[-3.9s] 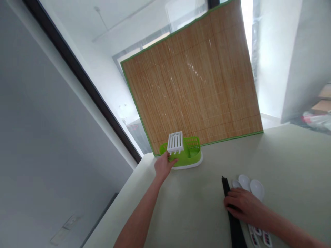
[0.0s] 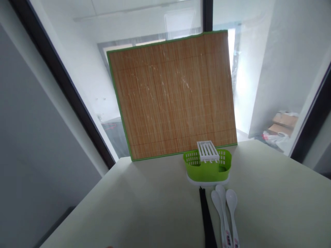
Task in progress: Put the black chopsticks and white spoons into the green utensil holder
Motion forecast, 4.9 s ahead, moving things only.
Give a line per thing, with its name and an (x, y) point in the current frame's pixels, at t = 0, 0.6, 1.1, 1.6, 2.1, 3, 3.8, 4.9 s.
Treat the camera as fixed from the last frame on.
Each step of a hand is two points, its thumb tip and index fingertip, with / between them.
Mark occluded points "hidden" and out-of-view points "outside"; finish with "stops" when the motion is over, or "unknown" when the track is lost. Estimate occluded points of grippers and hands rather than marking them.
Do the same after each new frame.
pair of black chopsticks: hidden hidden (205, 203) (194, 198) (189, 192) (194, 194) (190, 148) (196, 152)

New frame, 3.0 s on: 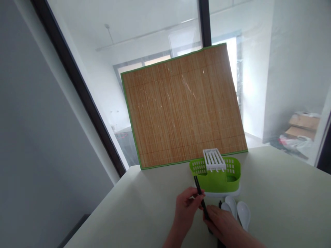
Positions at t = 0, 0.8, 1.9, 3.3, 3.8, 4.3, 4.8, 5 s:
pair of black chopsticks: (203, 204) (196, 156) (203, 160) stops
pair of black chopsticks: hidden hidden hidden (212, 223) (198, 212) (203, 208) stops
left hand: (203, 196)/(204, 194) (194, 148)/(194, 147) (195, 154)/(194, 152) (208, 229)/(210, 228) (192, 223)/(196, 221) (204, 212)/(205, 209) (204, 211)/(207, 209) (203, 210)/(205, 204)
right hand: (207, 219)/(203, 219) (210, 224)/(201, 217) (209, 224)/(207, 225) (214, 211)/(208, 210) (213, 207)/(209, 204) (203, 226)/(199, 224) (206, 227)/(200, 224) (206, 228)/(202, 227)

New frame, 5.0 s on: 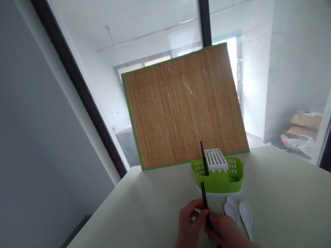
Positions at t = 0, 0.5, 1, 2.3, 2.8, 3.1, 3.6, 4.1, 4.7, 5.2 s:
pair of black chopsticks: (206, 209) (191, 182) (197, 156) (203, 161) stops
pair of black chopsticks: (222, 232) (222, 232) (222, 232) (222, 232) (219, 219) (217, 211) (214, 199) (211, 209) (202, 207) (196, 198)
left hand: (206, 210)/(207, 204) (190, 181)/(191, 178) (196, 151)/(196, 150) (194, 180)/(193, 177) unknown
right hand: (209, 229)/(204, 227) (209, 232)/(202, 221) (212, 231)/(205, 226) (215, 210)/(208, 208) (215, 206)/(210, 205) (212, 206)/(216, 212) (211, 209)/(208, 212) (211, 218)/(207, 219) (210, 231)/(203, 231) (213, 235)/(204, 228)

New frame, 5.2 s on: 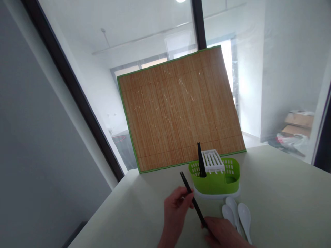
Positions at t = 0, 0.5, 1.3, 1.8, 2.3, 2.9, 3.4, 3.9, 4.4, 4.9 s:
pair of black chopsticks: (194, 200) (191, 158) (198, 162) stops
white spoon: (229, 216) (229, 216) (229, 216) (229, 216) (229, 216) (229, 216) (229, 231) (227, 232) (224, 234) (210, 222)
left hand: (192, 193)/(192, 192) (190, 153)/(189, 152) (194, 158)/(193, 158) (187, 193)/(187, 190) (212, 212)/(213, 208) (221, 225)/(221, 221) (222, 227)/(222, 225) (221, 224)/(222, 224) (220, 222)/(220, 223) (201, 205)/(203, 204)
right hand: (212, 238)/(203, 231) (212, 239)/(204, 235) (208, 238)/(204, 237) (223, 205)/(219, 205) (231, 203)/(225, 201) (225, 202)/(223, 205) (230, 214)/(225, 213) (225, 211)/(221, 206) (225, 213)/(214, 206) (208, 218)/(212, 224)

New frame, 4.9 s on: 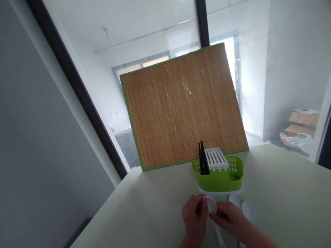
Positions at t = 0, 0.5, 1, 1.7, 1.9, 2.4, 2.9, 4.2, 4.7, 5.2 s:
white spoon: (214, 217) (215, 212) (190, 155) (197, 162) stops
white spoon: (235, 203) (235, 203) (235, 203) (235, 203) (235, 203) (235, 203) (230, 213) (213, 207) (217, 207) (216, 207)
left hand: (204, 201)/(206, 200) (209, 204)/(210, 204) (184, 151)/(184, 152) (194, 158)/(191, 155) (190, 163)/(186, 158) (203, 199)/(205, 193) (210, 203)/(213, 199) (214, 209)/(216, 213) (216, 207)/(216, 212) (211, 201)/(212, 202)
right hand: (211, 214)/(215, 220) (211, 211)/(210, 212) (213, 219)/(207, 214) (216, 211)/(212, 212) (223, 198)/(220, 200) (240, 203)/(238, 203) (228, 199)/(228, 202) (216, 207)/(213, 207) (215, 203)/(219, 210) (215, 203)/(218, 210)

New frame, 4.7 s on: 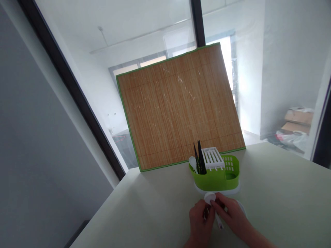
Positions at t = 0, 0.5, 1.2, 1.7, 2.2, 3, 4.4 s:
white spoon: (213, 206) (213, 206) (192, 158) (195, 163) stops
white spoon: (242, 208) (242, 208) (242, 208) (242, 213) (242, 218) (223, 199) (213, 202)
left hand: (213, 207)/(213, 211) (208, 201)/(208, 202) (187, 154)/(186, 157) (189, 159)/(185, 156) (200, 193)/(200, 189) (217, 210)/(216, 204) (211, 204)/(209, 201)
right hand: (212, 202)/(215, 209) (211, 202)/(215, 209) (213, 203)/(211, 205) (214, 201)/(211, 203) (237, 202)/(236, 198) (224, 188)/(222, 187) (213, 200)/(216, 205)

